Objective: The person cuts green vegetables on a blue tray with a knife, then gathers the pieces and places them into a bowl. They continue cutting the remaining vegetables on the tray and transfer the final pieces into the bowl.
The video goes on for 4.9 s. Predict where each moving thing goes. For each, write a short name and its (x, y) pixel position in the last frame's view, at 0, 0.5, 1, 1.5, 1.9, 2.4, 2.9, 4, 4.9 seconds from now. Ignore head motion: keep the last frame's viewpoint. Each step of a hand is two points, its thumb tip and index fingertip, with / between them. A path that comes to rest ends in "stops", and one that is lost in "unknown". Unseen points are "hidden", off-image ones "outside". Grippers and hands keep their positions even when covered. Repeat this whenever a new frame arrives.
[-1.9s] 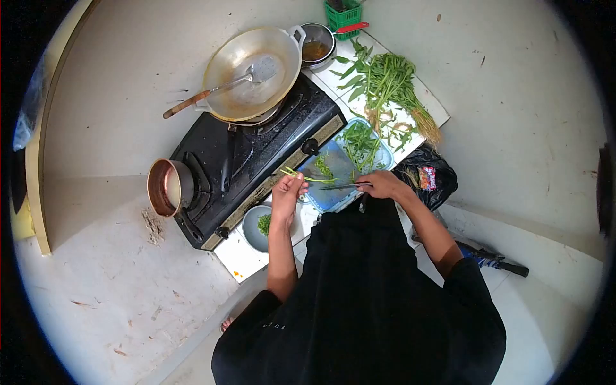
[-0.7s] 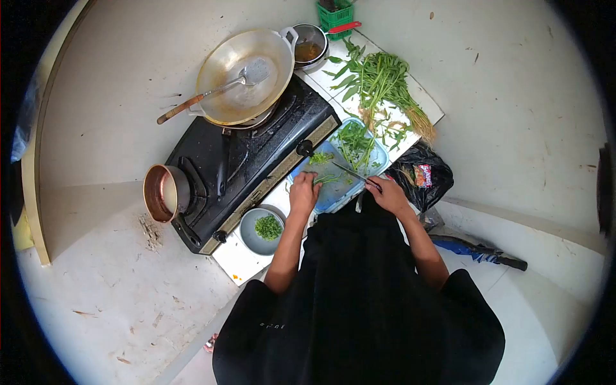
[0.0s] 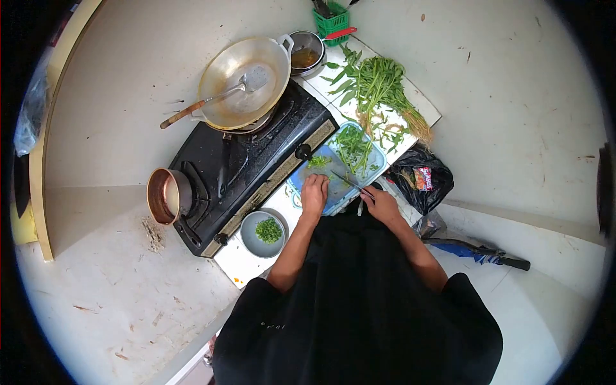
kitchen knife: (354, 186) (351, 191) (349, 191) (342, 181) (345, 187) (343, 183) (346, 187) (345, 191) (338, 187)
right hand: (362, 194)/(364, 188) (357, 199)/(358, 191) (356, 199)/(358, 193) (351, 191)/(354, 187) (354, 197)/(356, 193) (351, 193)/(354, 189) (355, 195)/(356, 191) (356, 200)/(356, 195) (346, 197)/(347, 191)

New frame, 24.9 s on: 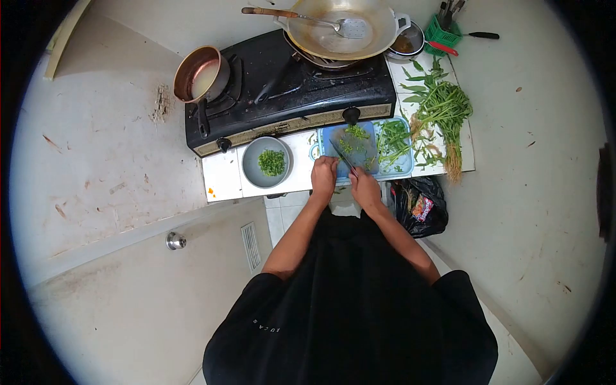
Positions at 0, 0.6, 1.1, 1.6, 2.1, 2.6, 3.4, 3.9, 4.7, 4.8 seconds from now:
kitchen knife: (346, 162) (350, 165) (351, 171) (351, 162) (354, 165) (353, 169) (350, 162) (354, 172) stops
right hand: (350, 172)/(355, 170) (352, 176)/(356, 175) (357, 183)/(361, 182) (353, 170)/(358, 169) (359, 177)/(363, 175) (355, 177)/(360, 175) (354, 172)/(359, 172) (357, 183)/(362, 181) (355, 181)/(360, 180) (351, 177)/(358, 176)

